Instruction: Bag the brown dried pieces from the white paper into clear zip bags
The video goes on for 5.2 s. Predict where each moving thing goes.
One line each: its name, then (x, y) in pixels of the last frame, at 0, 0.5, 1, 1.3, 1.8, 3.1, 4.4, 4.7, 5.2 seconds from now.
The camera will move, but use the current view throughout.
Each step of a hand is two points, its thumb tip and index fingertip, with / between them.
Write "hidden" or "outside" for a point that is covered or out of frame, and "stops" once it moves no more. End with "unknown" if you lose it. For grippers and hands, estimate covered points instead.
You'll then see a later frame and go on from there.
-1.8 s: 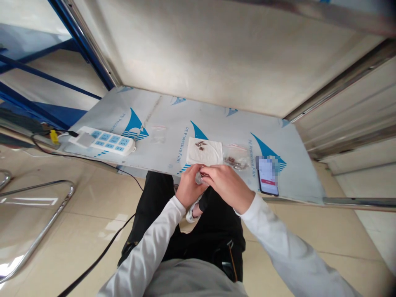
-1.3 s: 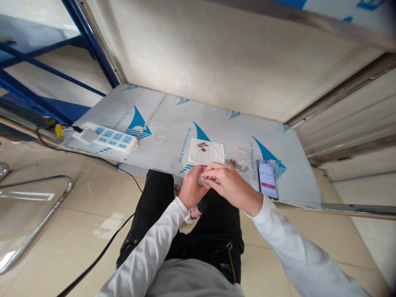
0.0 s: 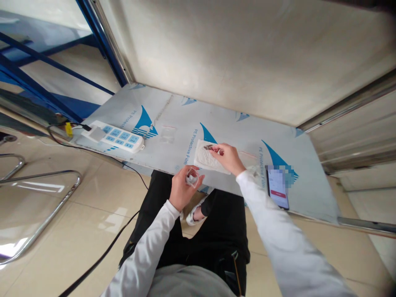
small clear zip bag: (192, 177) (204, 187) (206, 201) (217, 209) (219, 206) (227, 211) (251, 166) hidden hidden
small clear zip bag: (168, 134) (168, 134) (168, 134) (168, 134) (168, 134) (168, 134) (177, 142) (207, 181) (207, 197)
brown dried pieces: (217, 151) (206, 187) (203, 212) (219, 227) hidden hidden hidden hidden hidden
left hand: (203, 176)/(198, 171) (210, 191)/(210, 182) (218, 207)/(208, 184) (206, 192)/(206, 193) (214, 200)/(211, 198) (227, 206)/(222, 205) (179, 147)/(179, 147) (202, 183)/(205, 178) (208, 188)/(206, 187)
right hand: (210, 152)/(211, 152) (206, 191)/(210, 194) (220, 205)/(220, 208) (230, 203)/(229, 194) (219, 209)/(217, 203) (235, 210)/(231, 210) (246, 175)/(250, 168) (214, 174)/(208, 171) (204, 201)/(204, 185)

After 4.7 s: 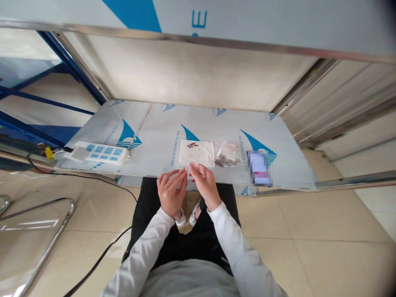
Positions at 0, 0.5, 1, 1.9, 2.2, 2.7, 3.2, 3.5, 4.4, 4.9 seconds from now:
small clear zip bag: (187, 175) (184, 187) (182, 187) (184, 191) (176, 192) (166, 198) (166, 192) (172, 182) (171, 175) (163, 177)
brown dried pieces: (192, 144) (192, 144) (192, 144) (192, 144) (192, 144) (192, 144) (190, 145) (190, 144) (173, 176) (165, 179)
left hand: (184, 178)/(187, 173) (186, 180)/(186, 180) (181, 191)/(185, 191) (193, 208)/(187, 182) (188, 192)/(182, 183) (177, 198)/(172, 190) (178, 193)/(173, 184) (182, 182)/(177, 174) (183, 175)/(179, 168) (176, 176)/(171, 170)
right hand: (191, 167)/(189, 166) (184, 192)/(182, 178) (182, 195)/(180, 195) (192, 198)/(186, 196) (194, 165)/(192, 163) (196, 146)/(192, 143) (194, 144)/(192, 144) (194, 143)/(193, 144) (187, 154)/(186, 153) (191, 146)/(188, 147)

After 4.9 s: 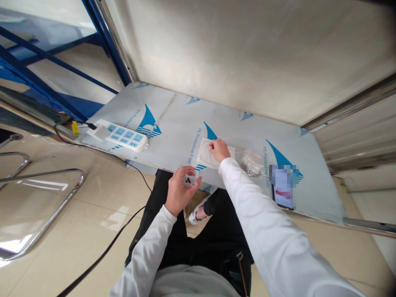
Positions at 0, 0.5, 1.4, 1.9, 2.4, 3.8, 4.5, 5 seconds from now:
small clear zip bag: (190, 179) (195, 179) (214, 184) (229, 194) (229, 203) (225, 205) (229, 206) (229, 206)
left hand: (199, 179)/(194, 171) (205, 178)/(200, 169) (219, 190)/(214, 172) (218, 192)/(215, 190) (223, 195)/(221, 194) (222, 200)/(219, 197) (223, 202)/(222, 198) (224, 199)/(222, 197)
right hand: (213, 147)/(209, 147) (214, 150)/(211, 145) (221, 193)/(218, 192) (242, 200)/(243, 185) (236, 202)/(231, 199) (232, 205)/(230, 199) (236, 207)/(233, 203) (238, 204)/(233, 203)

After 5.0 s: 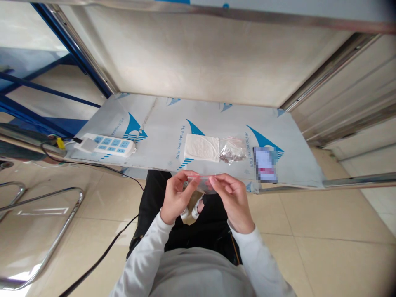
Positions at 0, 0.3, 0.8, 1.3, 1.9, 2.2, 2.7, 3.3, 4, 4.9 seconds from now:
small clear zip bag: (205, 184) (203, 185) (209, 179) (236, 150) hidden hidden hidden hidden (169, 133) (197, 176)
bunch of filled clear zip bags: (233, 149) (233, 149) (233, 149) (233, 149) (230, 149) (233, 146) (218, 128) (164, 139) stops
left hand: (200, 179)/(199, 178) (202, 181)/(202, 179) (211, 173)/(209, 171) (237, 146)/(233, 147) (195, 161)/(191, 154) (182, 170)/(179, 163) (175, 176)/(174, 170) (147, 175)/(147, 170) (151, 177)/(149, 171) (199, 170)/(200, 171)
right hand: (211, 180)/(209, 180) (207, 181)/(207, 180) (216, 171)/(212, 175) (248, 168)/(251, 162) (232, 146)/(243, 141) (234, 144)/(237, 143) (222, 122)/(225, 120) (170, 136)/(172, 129) (173, 133)/(170, 132) (203, 176)/(198, 172)

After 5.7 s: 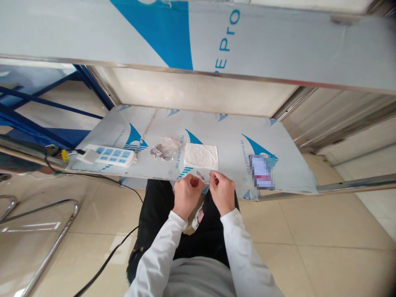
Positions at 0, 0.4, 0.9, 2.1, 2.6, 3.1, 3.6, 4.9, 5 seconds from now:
small clear zip bag: hidden hidden hidden hidden hidden hidden (174, 151) (196, 183) (197, 182)
small clear zip bag: (204, 177) (197, 171) (204, 155) hidden (233, 158) (231, 153) stops
left hand: (200, 181)/(200, 183) (198, 174)/(196, 178) (203, 160)/(206, 151) unknown
right hand: (212, 174)/(207, 176) (202, 172)/(198, 169) (206, 156)/(205, 153) (231, 200)/(229, 196) (234, 154)/(232, 156) (231, 148)/(240, 143) (178, 150)/(177, 155) (197, 199)/(204, 166) (195, 206)/(199, 163)

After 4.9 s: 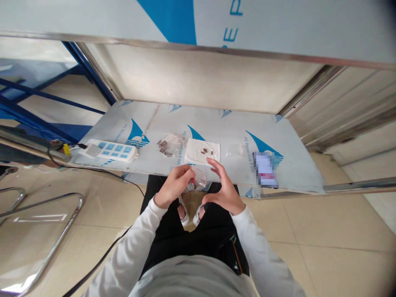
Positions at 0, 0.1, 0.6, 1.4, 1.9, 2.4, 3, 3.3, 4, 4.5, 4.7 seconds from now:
small clear zip bag: (198, 179) (199, 178) (194, 169) (208, 145) (226, 142) (235, 147) stops
small clear zip bag: hidden hidden hidden hidden hidden hidden (183, 149) (196, 174) (201, 189) (205, 199) (206, 197)
left hand: (194, 174)/(195, 182) (195, 172)/(196, 181) (189, 167)/(186, 172) (175, 152)/(168, 145) (172, 154)/(168, 147) (169, 153)/(169, 152) (175, 162)/(174, 160) (197, 172)/(197, 172) (208, 189)/(206, 196) (206, 195)/(203, 200) (203, 196)/(200, 202)
right hand: (198, 196)/(206, 162) (196, 203)/(201, 160) (197, 177)/(197, 165) (209, 149)/(206, 144) (222, 148)/(226, 137) (246, 160)/(252, 155) (184, 150)/(182, 151) (197, 183)/(193, 168) (206, 199)/(199, 198) (212, 196)/(206, 193) (212, 196)/(212, 184)

